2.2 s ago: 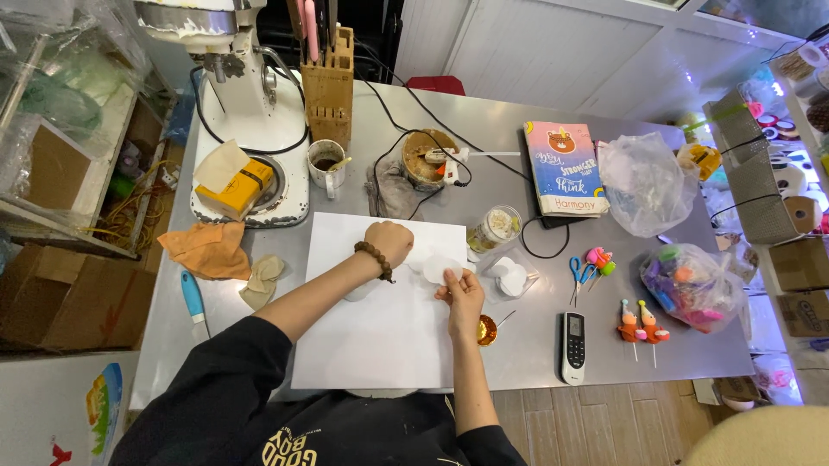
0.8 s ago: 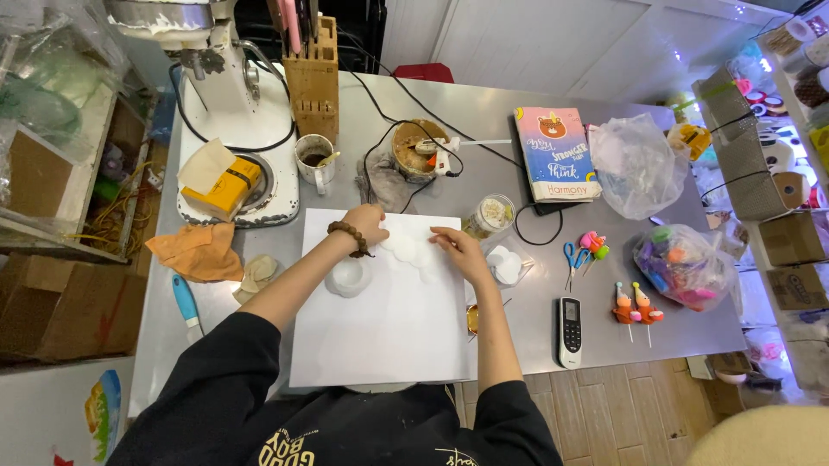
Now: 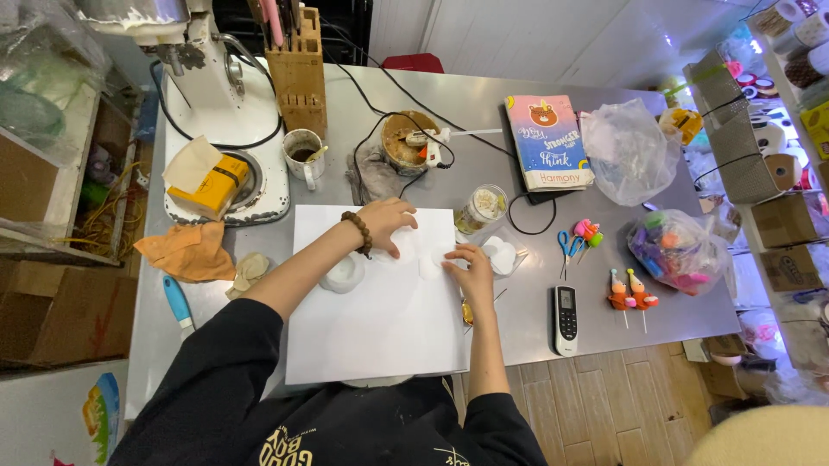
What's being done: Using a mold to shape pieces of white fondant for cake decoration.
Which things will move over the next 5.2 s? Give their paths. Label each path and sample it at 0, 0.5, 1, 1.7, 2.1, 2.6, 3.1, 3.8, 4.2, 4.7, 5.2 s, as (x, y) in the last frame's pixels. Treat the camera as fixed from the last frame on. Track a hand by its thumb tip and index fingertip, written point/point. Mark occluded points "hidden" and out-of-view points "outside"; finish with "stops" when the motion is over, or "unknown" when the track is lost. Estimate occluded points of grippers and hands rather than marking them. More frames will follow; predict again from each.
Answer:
white fondant disc: (405, 242) (389, 230) (389, 230) (388, 236) (388, 237) (394, 235) (393, 235) (403, 240) (412, 244) (384, 226) (377, 235)
white fondant disc: (433, 267) hidden hidden hidden hidden hidden hidden hidden hidden (389, 259) (389, 259)
left hand: (396, 258)/(412, 228) (371, 252)/(370, 214) (362, 252)/(364, 210) (366, 266)/(383, 222) (375, 262)/(384, 220) (384, 237)/(387, 227) (392, 250)/(383, 238) (404, 239)/(422, 231) (399, 243)/(427, 216) (380, 217)/(391, 209) (407, 278)/(424, 245)
right hand: (442, 267)/(445, 259) (406, 247)/(417, 219) (398, 256)/(401, 217) (404, 273)/(406, 226) (400, 265)/(404, 230) (391, 254)/(399, 229) (392, 253)/(401, 234) (400, 254)/(403, 228) (410, 262)/(414, 221) (436, 264)/(454, 243) (426, 267)/(439, 250)

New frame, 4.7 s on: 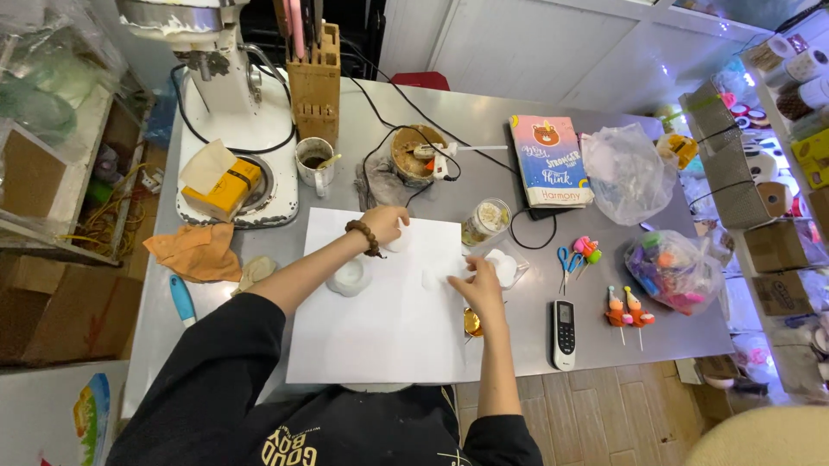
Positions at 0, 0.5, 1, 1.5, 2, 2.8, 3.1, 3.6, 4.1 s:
round metal cutter mold: (348, 273) (348, 273) (348, 273) (357, 290) (367, 308) (376, 319) (379, 314) (393, 303) (389, 308)
flattened white fondant piece: (347, 282) (347, 282) (347, 282) (355, 298) (362, 315) (372, 322) (376, 317) (391, 303) (386, 311)
white fondant disc: (399, 241) (393, 249) (386, 259) stops
left hand: (395, 232)/(405, 225) (418, 293)/(436, 261) (408, 233)/(413, 211) (353, 309)/(359, 261) (343, 287)/(369, 280) (365, 299)/(392, 285) (363, 292)/(391, 284) (376, 312)/(377, 285) (368, 312)/(375, 286)
right hand: (448, 281)/(466, 262) (437, 283)/(450, 268) (437, 263)/(448, 244) (417, 308)/(419, 301) (363, 331)/(381, 297) (364, 333)/(387, 304) (362, 325)/(392, 301) (376, 310)/(413, 296) (376, 314)/(396, 297)

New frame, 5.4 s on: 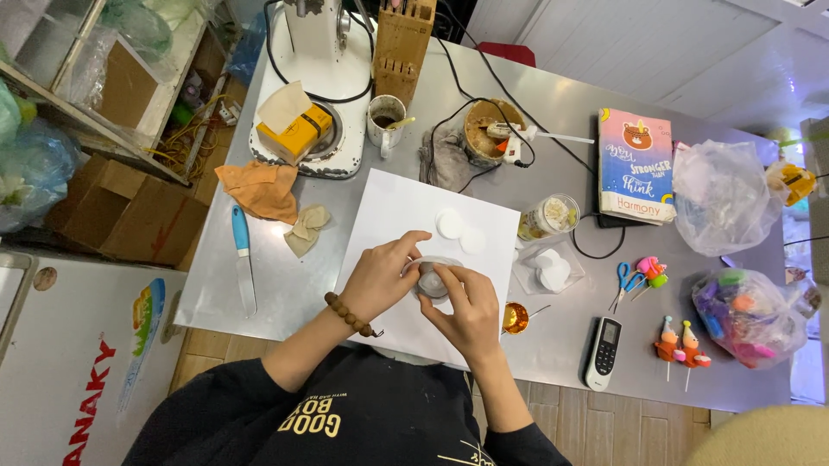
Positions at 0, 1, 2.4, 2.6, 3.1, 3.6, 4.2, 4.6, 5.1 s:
round metal cutter mold: (434, 281) hidden (437, 284) (441, 280) (435, 281) (442, 282) (460, 271) (471, 270) (457, 275)
flattened white fondant piece: (434, 285) (433, 289) (435, 287) (439, 281) (435, 278) (442, 281) (456, 271) (471, 274) (457, 280)
left hand: (411, 269)/(426, 237) (433, 310)/(458, 264) (413, 232)/(457, 264) (407, 231)/(466, 257) (389, 252)/(462, 254) (421, 248)/(461, 266) (429, 251)/(464, 247) (448, 269)/(459, 249) (433, 269)/(451, 253)
right hand: (425, 286)/(435, 265) (446, 290)/(440, 273) (436, 299)/(443, 262) (431, 297)/(456, 262) (416, 295)/(455, 274) (419, 290)/(457, 277) (440, 277)/(481, 265) (452, 275)/(495, 263) (472, 295)/(490, 272)

